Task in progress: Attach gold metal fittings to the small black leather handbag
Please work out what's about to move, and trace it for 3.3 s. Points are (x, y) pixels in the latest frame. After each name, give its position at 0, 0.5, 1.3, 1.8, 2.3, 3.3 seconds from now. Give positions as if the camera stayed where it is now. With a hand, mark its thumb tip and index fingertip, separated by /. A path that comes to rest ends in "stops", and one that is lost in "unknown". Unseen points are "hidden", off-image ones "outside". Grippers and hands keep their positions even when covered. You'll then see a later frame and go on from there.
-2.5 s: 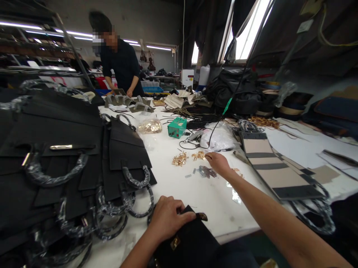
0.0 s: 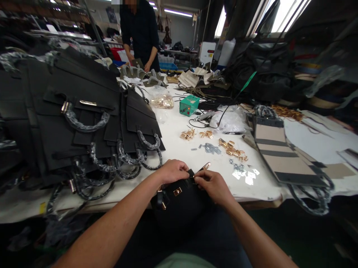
right hand: (196, 178)/(194, 179) (196, 169)/(194, 171) (198, 168)/(195, 170) (199, 181)/(196, 181) (195, 182)/(191, 181) (193, 181)/(189, 180)

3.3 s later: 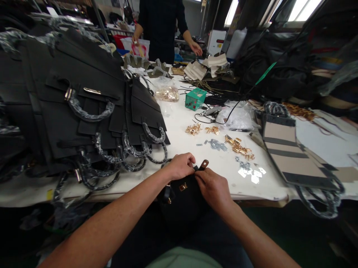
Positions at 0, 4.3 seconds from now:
small black leather handbag: (183, 199) (223, 157)
left hand: (193, 172)/(194, 165) (152, 151)/(175, 157)
right hand: (198, 176)/(194, 176) (248, 118)/(227, 98)

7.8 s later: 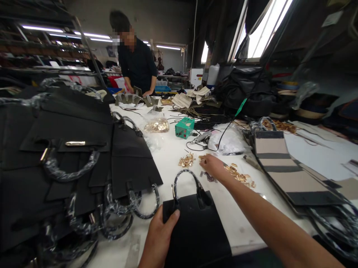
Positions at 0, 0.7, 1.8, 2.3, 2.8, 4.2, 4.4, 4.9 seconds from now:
small black leather handbag: (196, 232) (194, 252) (189, 255) (184, 259) (185, 258) (207, 232) (205, 231) (203, 241)
small gold metal fitting: (201, 160) (189, 218) (187, 223) (183, 224) (183, 223) (184, 220) (183, 220) (181, 222)
small gold metal fitting: hidden hidden hidden hidden hidden hidden (215, 157) (223, 191)
left hand: (179, 208)/(178, 201) (184, 220)/(180, 220) (175, 226)/(175, 215) (176, 228)/(177, 218) (176, 228)/(177, 219) (188, 208)/(186, 203) (188, 209)/(185, 203) (182, 211)/(182, 207)
right hand: (202, 162)/(201, 159) (195, 212)/(190, 210) (189, 229)/(186, 222) (184, 229)/(181, 222) (182, 228)/(180, 224) (213, 160)/(212, 159) (216, 158)/(214, 159) (224, 196)/(227, 189)

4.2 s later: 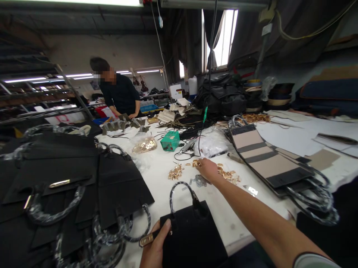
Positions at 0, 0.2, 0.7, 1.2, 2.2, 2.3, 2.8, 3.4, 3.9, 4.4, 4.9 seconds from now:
small black leather handbag: (193, 238) (191, 238) (192, 249) (190, 251) (186, 253) (187, 253) (190, 249) (191, 248) (189, 247) (196, 258) (193, 260)
small gold metal fitting: (171, 232) (170, 233) (170, 236) (168, 240) (167, 241) (168, 241) (170, 238) (171, 237) (170, 237) hidden hidden
small gold metal fitting: hidden (199, 163) (202, 194) (195, 199) (181, 208) (182, 206) (201, 222) (202, 212) (201, 213) (203, 213) (204, 214)
left hand: (172, 220)/(173, 215) (172, 221)/(172, 216) (168, 225)/(170, 221) (167, 229)/(169, 224) (168, 227)/(170, 221) (168, 227)/(170, 221) (169, 228)/(170, 222) (169, 227)/(170, 224) (169, 230)/(170, 224) (194, 233)/(192, 209) (199, 225)/(194, 217)
right hand: (198, 167)/(198, 165) (200, 164)/(199, 165) (202, 199)/(206, 191) (198, 199)/(195, 190) (187, 203)/(182, 198) (185, 205)/(179, 199) (201, 219)/(197, 214) (206, 216)/(203, 213) (204, 214)/(202, 213) (205, 215)/(204, 216) (207, 217)/(205, 217)

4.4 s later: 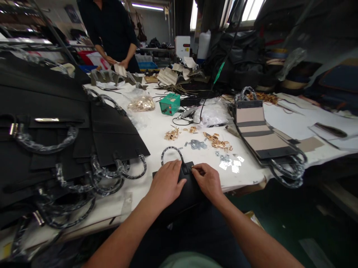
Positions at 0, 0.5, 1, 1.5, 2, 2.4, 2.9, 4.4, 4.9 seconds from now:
small black leather handbag: (182, 195) (179, 196) (180, 200) (181, 199) (180, 199) (181, 198) (180, 198) (179, 189) (173, 188)
left hand: (184, 179)/(184, 163) (188, 175)/(184, 170) (188, 174)/(189, 170) (189, 173)/(192, 169) (189, 173)/(192, 168) (190, 174)/(194, 169) (189, 174)/(192, 170) (170, 178)/(153, 159) (164, 167)/(169, 170)
right hand: (194, 169)/(193, 169) (196, 171)/(194, 170) (197, 172)/(195, 172) (199, 172)/(198, 174) (198, 174)/(196, 175) (198, 175)/(195, 175) (196, 174)/(193, 171) (192, 169)/(192, 168) (189, 152)/(190, 150)

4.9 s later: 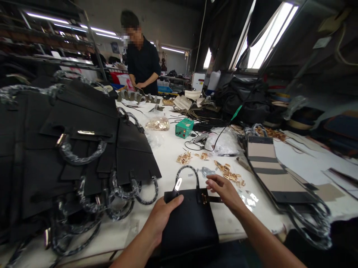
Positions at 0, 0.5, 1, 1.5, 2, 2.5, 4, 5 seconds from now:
small black leather handbag: (190, 222) (193, 217) (195, 220) (189, 231) (190, 232) (188, 231) (192, 229) (192, 227)
small gold metal fitting: (204, 199) (204, 199) (208, 200) hidden hidden hidden hidden (212, 208)
small gold metal fitting: hidden (190, 157) (194, 156) (186, 193) (182, 194) (182, 196) (185, 196) (177, 211)
left hand: (183, 195)/(185, 198) (171, 188)/(173, 185) (175, 192)/(178, 188) (177, 194)/(180, 188) (182, 198)/(184, 190) (183, 198)/(182, 192) (184, 198)/(184, 193) (184, 205)/(182, 194)
right hand: (207, 182)/(205, 179) (190, 159)/(189, 156) (195, 157)/(193, 158) (195, 195)/(192, 194) (187, 198)/(183, 193) (187, 197)/(184, 197) (188, 192)/(184, 194) (218, 213)/(216, 216)

